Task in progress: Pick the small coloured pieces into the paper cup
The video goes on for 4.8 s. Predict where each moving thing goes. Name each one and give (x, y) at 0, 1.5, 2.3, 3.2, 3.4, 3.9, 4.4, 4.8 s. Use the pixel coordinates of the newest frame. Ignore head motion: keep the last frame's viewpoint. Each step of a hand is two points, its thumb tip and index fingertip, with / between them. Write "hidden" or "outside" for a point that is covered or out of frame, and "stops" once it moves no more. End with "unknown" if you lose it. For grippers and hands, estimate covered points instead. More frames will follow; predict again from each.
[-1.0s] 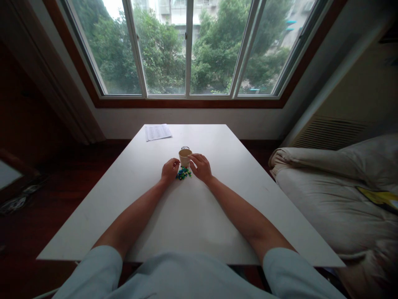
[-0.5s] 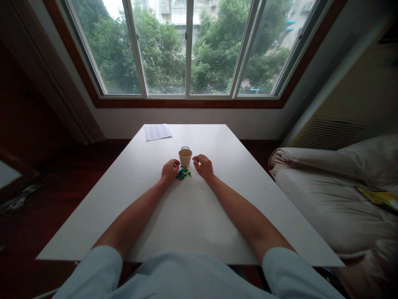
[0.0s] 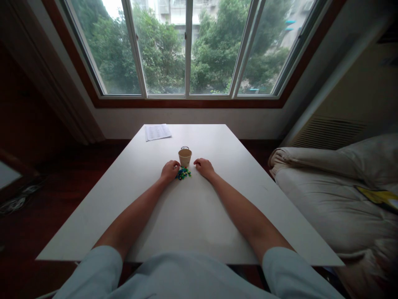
left hand: (178, 167)/(180, 167) (182, 178)/(181, 168) (181, 170)/(178, 170) (182, 171)/(178, 168) (179, 169)/(177, 168) stops
right hand: (198, 165)/(194, 165) (192, 169)/(193, 166) (189, 166)/(193, 166) (190, 167)/(194, 166) (186, 170)/(191, 166) (191, 167)/(193, 167) (189, 170)/(186, 169) (189, 170)/(187, 170)

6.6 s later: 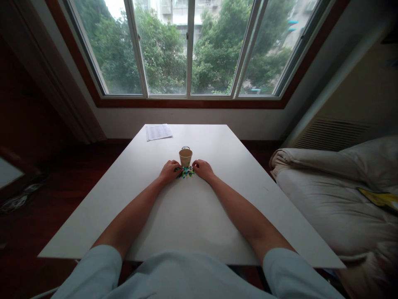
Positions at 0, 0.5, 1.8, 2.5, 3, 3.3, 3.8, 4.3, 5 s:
left hand: (182, 170)/(183, 170) (180, 169)/(181, 169) (182, 171)/(185, 169) (168, 165)/(173, 164) (171, 166)/(175, 166) (171, 166)/(174, 166) (172, 166)/(175, 167) (170, 165)/(172, 165) (167, 165)/(169, 165)
right hand: (195, 166)/(194, 167) (191, 167)/(193, 168) (199, 166)/(197, 165) (196, 160)/(193, 160) (193, 162)/(190, 154) (191, 163)/(188, 153) (198, 157)/(196, 152) stops

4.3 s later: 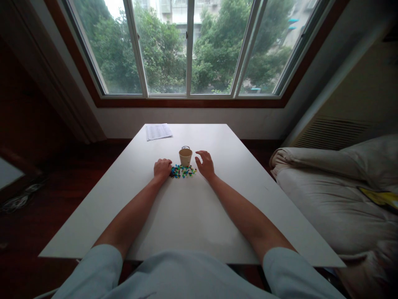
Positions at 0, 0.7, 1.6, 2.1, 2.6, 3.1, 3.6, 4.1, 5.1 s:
left hand: (170, 165)/(172, 164) (167, 165)/(169, 165) (176, 159)/(180, 157) (182, 164)/(185, 155) (178, 163)/(180, 154) (173, 164)/(177, 163) stops
right hand: (197, 158)/(196, 153) (198, 158)/(196, 154) (198, 158)/(195, 155) (197, 158)/(195, 156) (196, 161)/(193, 162) (195, 167)/(192, 166) (194, 167)/(192, 167) (194, 166)/(190, 167) (198, 165)/(196, 165)

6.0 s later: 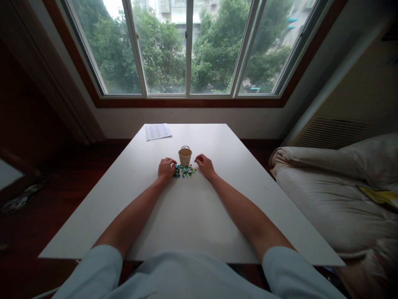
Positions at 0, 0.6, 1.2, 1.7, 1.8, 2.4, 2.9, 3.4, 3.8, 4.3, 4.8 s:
left hand: (174, 165)/(177, 164) (174, 165)/(176, 165) (177, 167)/(178, 167) (178, 169)/(180, 168) (176, 169)/(180, 168) (176, 169)/(179, 167) (177, 169)/(179, 168) stops
right hand: (199, 160)/(196, 160) (198, 162)/(194, 162) (193, 160)/(191, 150) (191, 162)/(189, 152) (192, 161)/(190, 152) (197, 164)/(195, 165) (197, 171)/(196, 171) (196, 172)/(194, 171) (197, 163)/(197, 161) (201, 158)/(199, 156) (199, 152)/(196, 150)

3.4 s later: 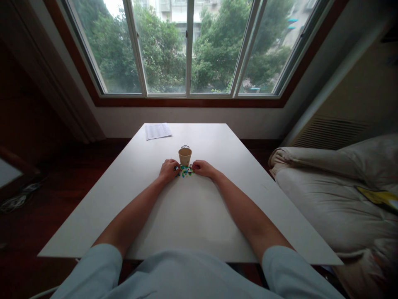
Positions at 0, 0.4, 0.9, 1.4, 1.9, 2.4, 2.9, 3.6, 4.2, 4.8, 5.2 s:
left hand: (180, 170)/(180, 168) (179, 170)/(180, 168) (179, 170)/(180, 168) (179, 170)/(180, 168) (178, 169)/(180, 167) (179, 170)/(181, 168) (180, 171)/(182, 169) (178, 166)/(181, 166) (175, 160)/(177, 159) stops
right hand: (196, 171)/(194, 171) (197, 162)/(197, 161) (201, 158)/(199, 156) (199, 152)/(196, 149) (193, 151)/(191, 147) (194, 161)/(192, 162) (196, 170)/(193, 169) stops

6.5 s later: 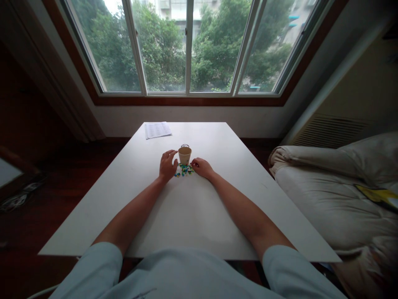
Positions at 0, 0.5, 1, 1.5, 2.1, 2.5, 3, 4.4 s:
left hand: (176, 160)/(178, 152) (169, 164)/(171, 164) (169, 167)/(170, 166) (171, 164)/(171, 165) (169, 161)/(169, 162) (165, 167)/(169, 166) (166, 166)/(168, 166) (170, 164)/(170, 163)

